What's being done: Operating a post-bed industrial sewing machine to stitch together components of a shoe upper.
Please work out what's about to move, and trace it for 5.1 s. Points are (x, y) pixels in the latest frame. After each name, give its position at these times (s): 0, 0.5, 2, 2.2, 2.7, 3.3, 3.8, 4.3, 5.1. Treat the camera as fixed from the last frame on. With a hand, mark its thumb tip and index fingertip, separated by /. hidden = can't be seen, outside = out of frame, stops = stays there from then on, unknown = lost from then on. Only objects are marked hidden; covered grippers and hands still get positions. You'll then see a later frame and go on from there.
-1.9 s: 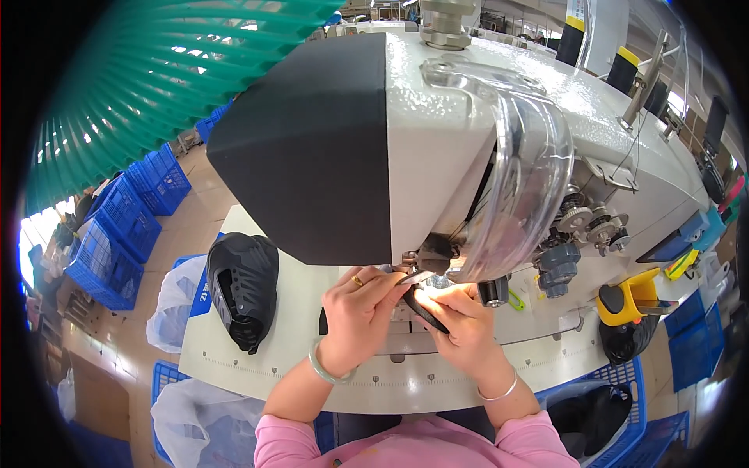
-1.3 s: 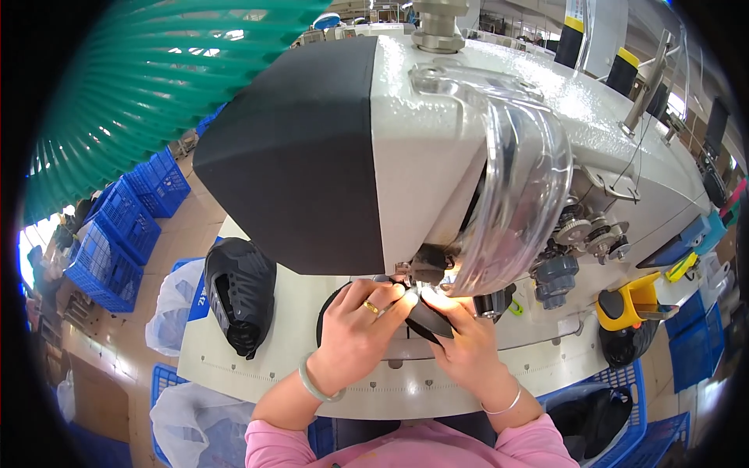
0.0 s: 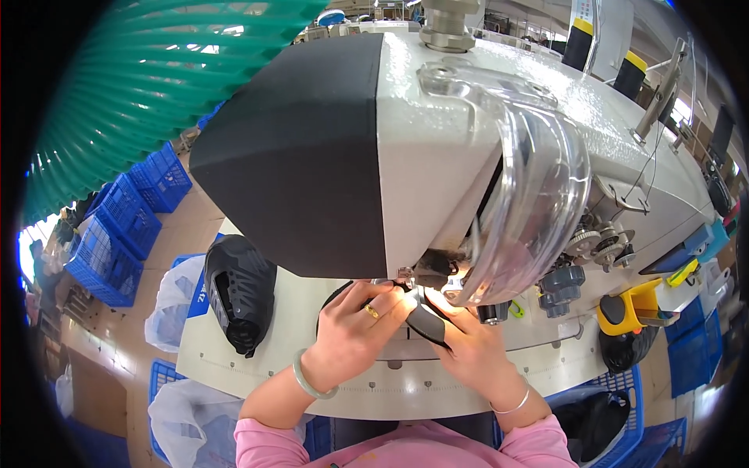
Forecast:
black shoe upper: (433, 318) (434, 318) (436, 313) (438, 310) (435, 310) (437, 310) (451, 305) (452, 308) (456, 316)
left hand: (389, 323)/(405, 302) (390, 313)/(405, 297) (388, 323)/(402, 301) (390, 316)/(404, 297) (386, 310)/(396, 289) (392, 321)/(407, 297) (395, 314)/(405, 294) (393, 315)/(410, 295) (390, 312)/(408, 299)
right hand: (430, 342)/(440, 340) (426, 333)/(420, 315) (432, 338)/(428, 325) (434, 333)/(429, 324) (436, 328)/(424, 310) (438, 326)/(425, 310) (429, 326)/(426, 305) (417, 327)/(423, 309) (435, 316)/(431, 284)

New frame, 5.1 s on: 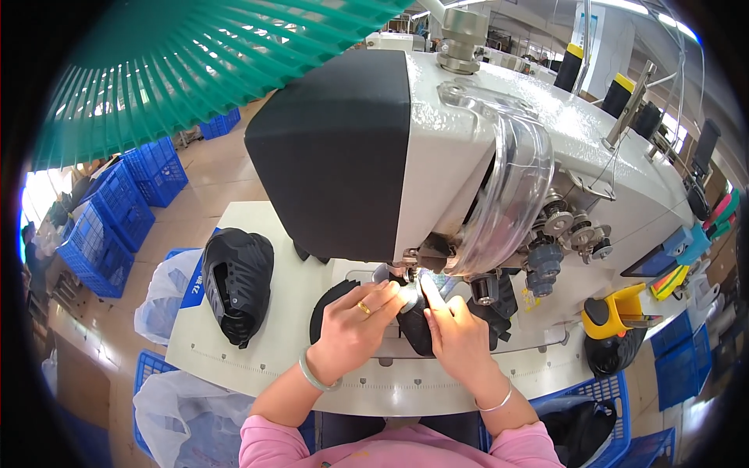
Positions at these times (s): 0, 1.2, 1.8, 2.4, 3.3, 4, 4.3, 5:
black shoe upper: (447, 314) (446, 314) (432, 312) (426, 293) (385, 267) (280, 216) (387, 367) (395, 387)
left hand: (384, 308)/(402, 295) (382, 296)/(395, 288) (388, 294)/(396, 285) (390, 286)/(394, 280) (381, 253)/(385, 247) (264, 175)/(253, 163) (370, 311)/(353, 314) (395, 323)/(402, 341)
right hand: (426, 314)/(424, 283) (416, 308)/(421, 277) (429, 293)/(436, 292) (420, 290)/(424, 274) (440, 297)/(425, 267) (446, 293)/(436, 276) (383, 323)/(377, 301) (418, 326)/(410, 345)

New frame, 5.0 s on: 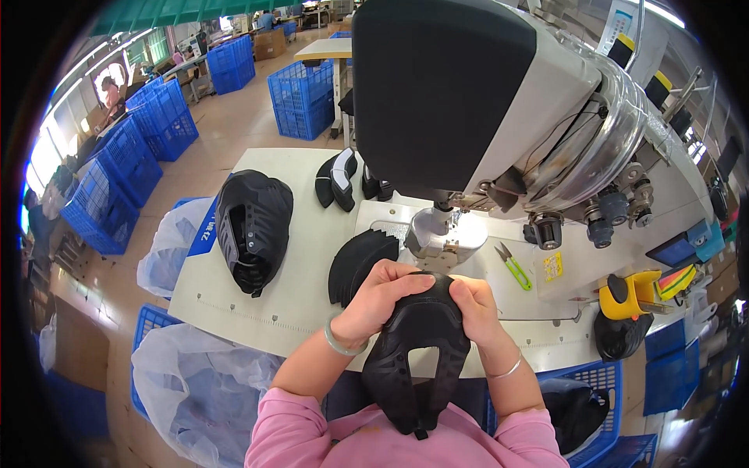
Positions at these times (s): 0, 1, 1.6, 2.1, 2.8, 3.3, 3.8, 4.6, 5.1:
black shoe upper: (419, 345) (255, 227) stops
black shoe upper: (621, 335) (621, 335) (615, 339) (497, 356) (477, 252) (478, 261) (483, 258) stops
curved black fabric strip: hidden hidden hidden (355, 276) (403, 258) (421, 265) (434, 267) (425, 256) (426, 259)
left hand: (427, 275)/(433, 295) (226, 176)/(219, 177) (278, 213)/(283, 190) (382, 273)/(388, 242) (394, 270)/(407, 231) (423, 271)/(438, 250) (423, 267)/(438, 247) stops
right hand: (449, 281)/(436, 302) (560, 350)/(557, 354) (630, 346)/(630, 348) (520, 358)/(505, 339) (454, 294)/(447, 280) (460, 292)/(441, 273) (467, 292)/(443, 272) (473, 279)/(451, 261) (474, 278)/(450, 260)

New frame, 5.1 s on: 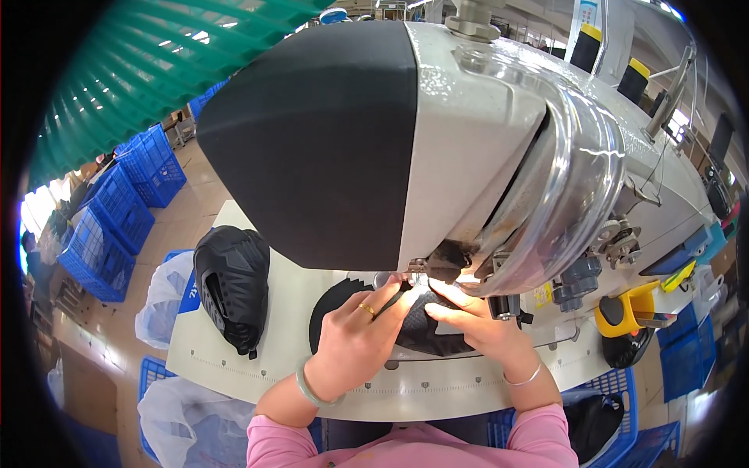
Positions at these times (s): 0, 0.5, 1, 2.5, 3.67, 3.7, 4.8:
black shoe upper: (445, 321) (448, 311) (450, 320) (452, 308) (448, 305) (449, 304) (441, 309)
curved black fabric strip: (398, 311) (396, 310) (390, 325) (408, 339) (434, 329) (432, 333) (426, 294)
left hand: (394, 314)/(409, 295) (395, 308)/(403, 289) (400, 303)/(401, 297) (365, 322)/(399, 300) (390, 311)/(403, 295) stops
right hand: (455, 319)/(425, 308) (442, 334)/(431, 314) (421, 327)/(423, 301) (441, 306)/(445, 284) (437, 339)/(429, 317) (437, 339)/(428, 317) (443, 314)/(422, 304)

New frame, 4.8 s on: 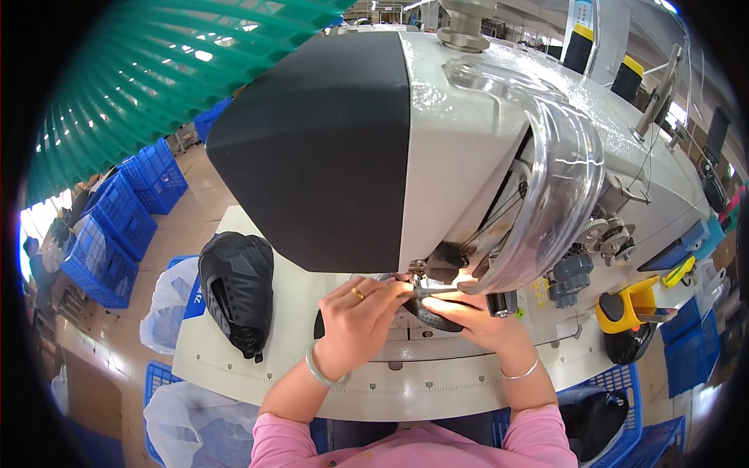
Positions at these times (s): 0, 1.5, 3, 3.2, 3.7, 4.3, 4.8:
curved black fabric strip: (428, 295) (432, 319) (428, 317) (430, 317) (426, 317) (427, 316) (427, 310)
right hand: (445, 314)/(424, 304) (443, 320)/(428, 300) (440, 326)/(427, 309) (441, 326)/(427, 308) (419, 330)/(421, 307) (442, 330)/(425, 310) (435, 328)/(420, 303)

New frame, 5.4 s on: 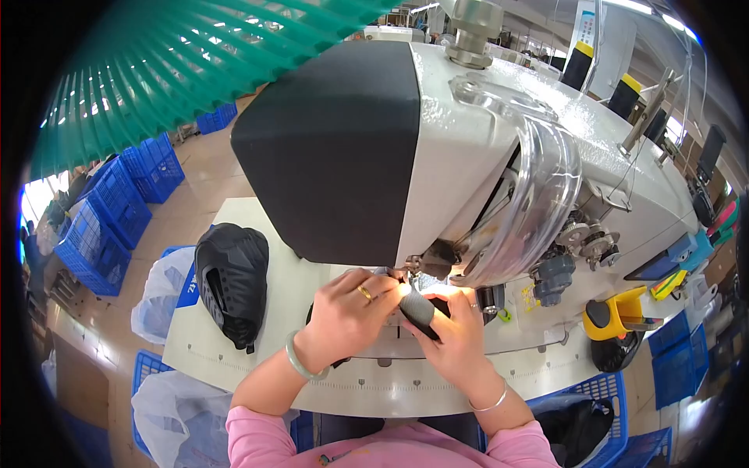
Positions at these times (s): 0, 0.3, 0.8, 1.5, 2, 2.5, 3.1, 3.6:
left hand: (387, 306)/(394, 292) (401, 287)/(404, 275) (389, 305)/(401, 294) (391, 306)/(408, 294) (382, 312)/(399, 294) (383, 312)/(399, 289) (390, 307)/(402, 293) (383, 311)/(405, 293)

